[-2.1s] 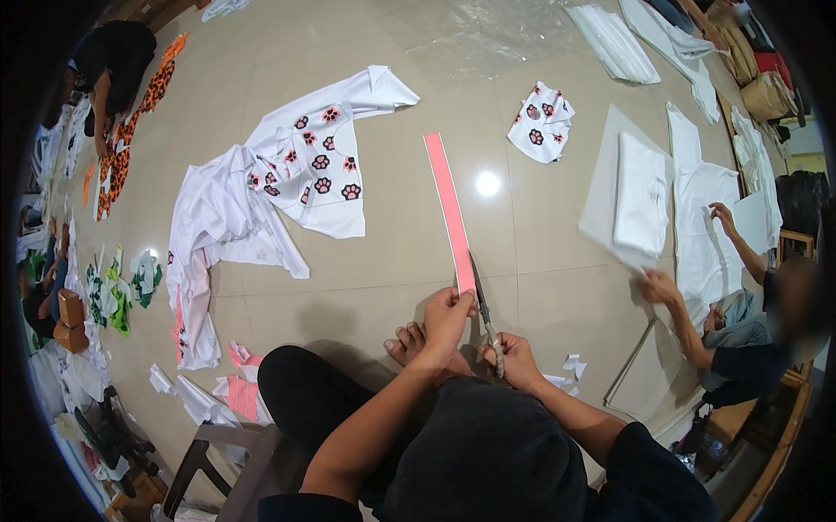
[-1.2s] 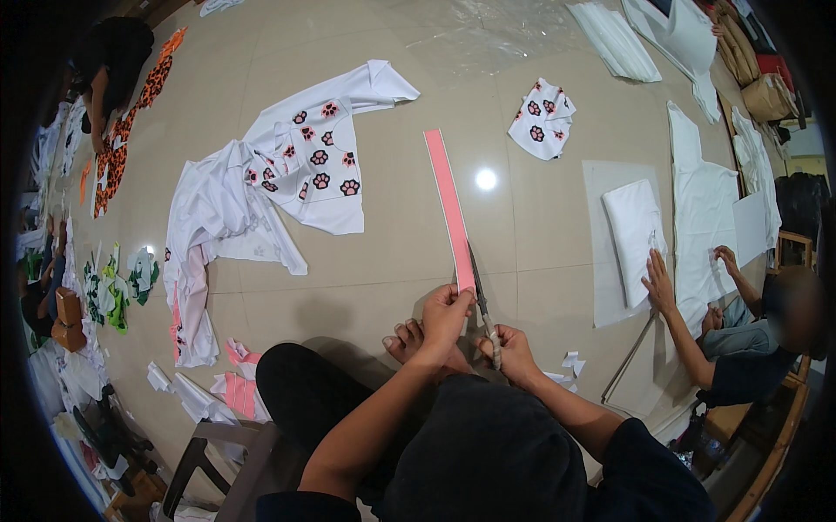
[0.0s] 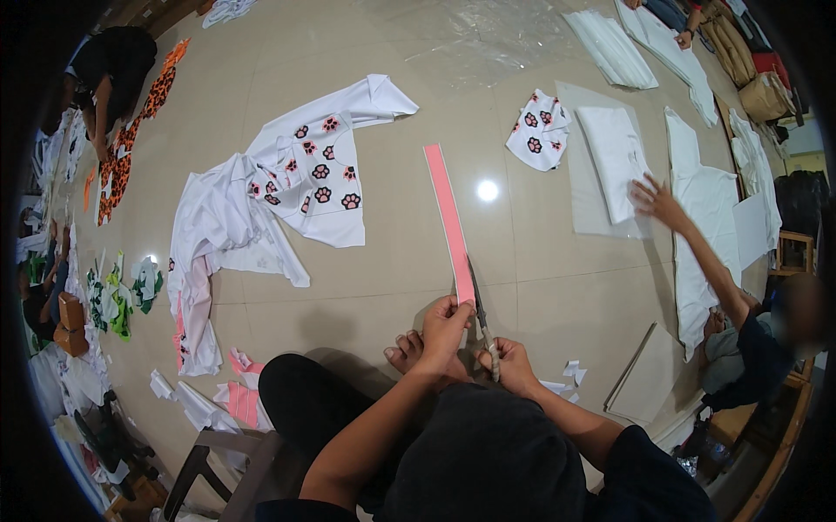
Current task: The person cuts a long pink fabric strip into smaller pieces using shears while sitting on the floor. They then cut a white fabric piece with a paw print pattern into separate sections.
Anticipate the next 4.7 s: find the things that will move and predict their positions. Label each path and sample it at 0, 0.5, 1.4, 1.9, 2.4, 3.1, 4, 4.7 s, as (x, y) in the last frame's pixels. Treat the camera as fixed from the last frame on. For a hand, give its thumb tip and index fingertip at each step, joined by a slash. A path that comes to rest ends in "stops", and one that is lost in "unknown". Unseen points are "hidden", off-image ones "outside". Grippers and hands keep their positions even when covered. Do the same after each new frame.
large metal shears: (483, 320) (482, 322) (482, 317) (480, 310) (481, 311) (480, 306) (479, 300) (477, 292)
right hand: (476, 352)/(483, 357) (476, 355)/(483, 360) (475, 350)/(483, 354) (473, 341)/(482, 347) (475, 344)/(485, 349) (473, 338)/(482, 343) (472, 333)/(480, 337) (470, 325)/(478, 330)

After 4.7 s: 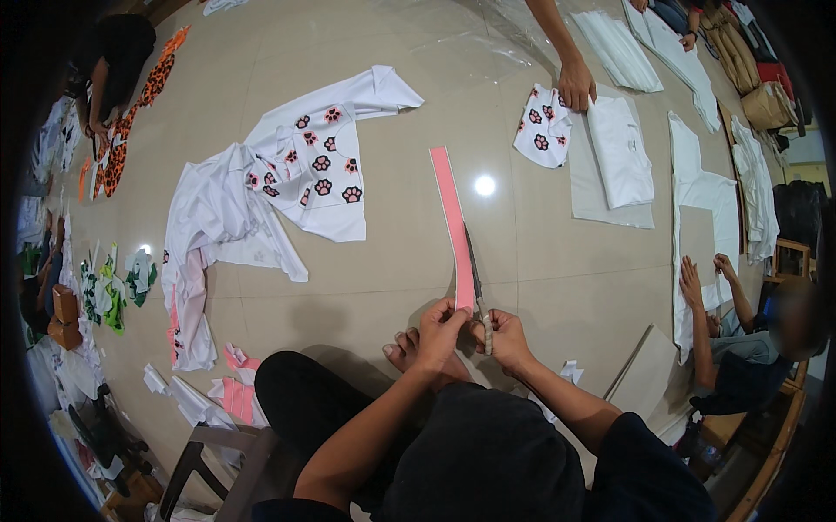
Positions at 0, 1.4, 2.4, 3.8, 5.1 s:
large metal shears: (478, 290) (478, 284) (491, 307) (478, 285) (479, 292)
left hand: (467, 309)/(469, 312) (465, 310)/(468, 312) (456, 302)/(450, 286) (462, 284)/(461, 276) unknown
right hand: (471, 323)/(478, 328) (472, 320)/(478, 323) (485, 340)/(492, 344) (472, 321)/(476, 325) (475, 329)/(478, 331)

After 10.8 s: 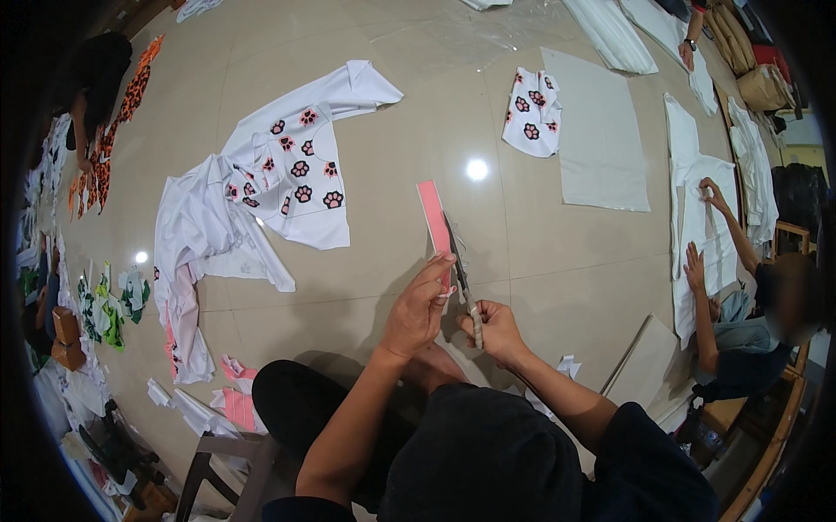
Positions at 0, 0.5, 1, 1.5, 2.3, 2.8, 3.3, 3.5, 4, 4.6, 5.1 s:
left hand: (448, 289)/(442, 285) (447, 289)/(441, 285) (448, 291)/(441, 287) (445, 291)/(438, 286) (447, 296)/(437, 294) (446, 296)/(436, 294) (445, 295)/(437, 292) (446, 297)/(438, 294) (434, 281)/(426, 270) (440, 276)/(437, 260) (432, 268)/(433, 254)
right hand: (458, 318)/(468, 323) (459, 321)/(469, 325) (461, 323)/(469, 326) (458, 317)/(468, 321) (457, 321)/(466, 325) (460, 325)/(468, 326) (461, 327)/(470, 328) (459, 322)/(468, 325) (461, 323)/(469, 324) (468, 331)/(474, 330) (468, 335)/(473, 337)

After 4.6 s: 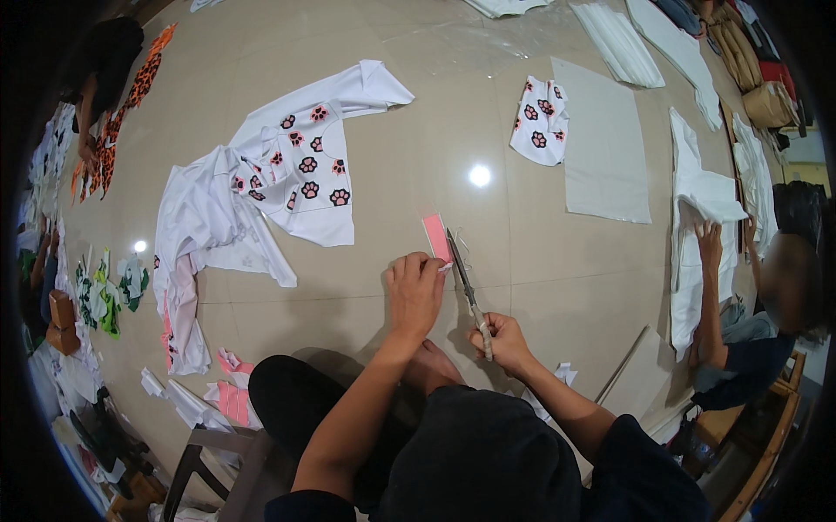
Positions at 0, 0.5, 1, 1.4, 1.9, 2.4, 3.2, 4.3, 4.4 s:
right hand: (468, 335)/(473, 334) (468, 339)/(472, 341) (464, 333)/(469, 333) (470, 334)/(474, 334) (477, 336)/(481, 336) (479, 340)/(483, 340) (481, 340)/(485, 340) (490, 333)/(498, 332) (490, 333)/(499, 333)

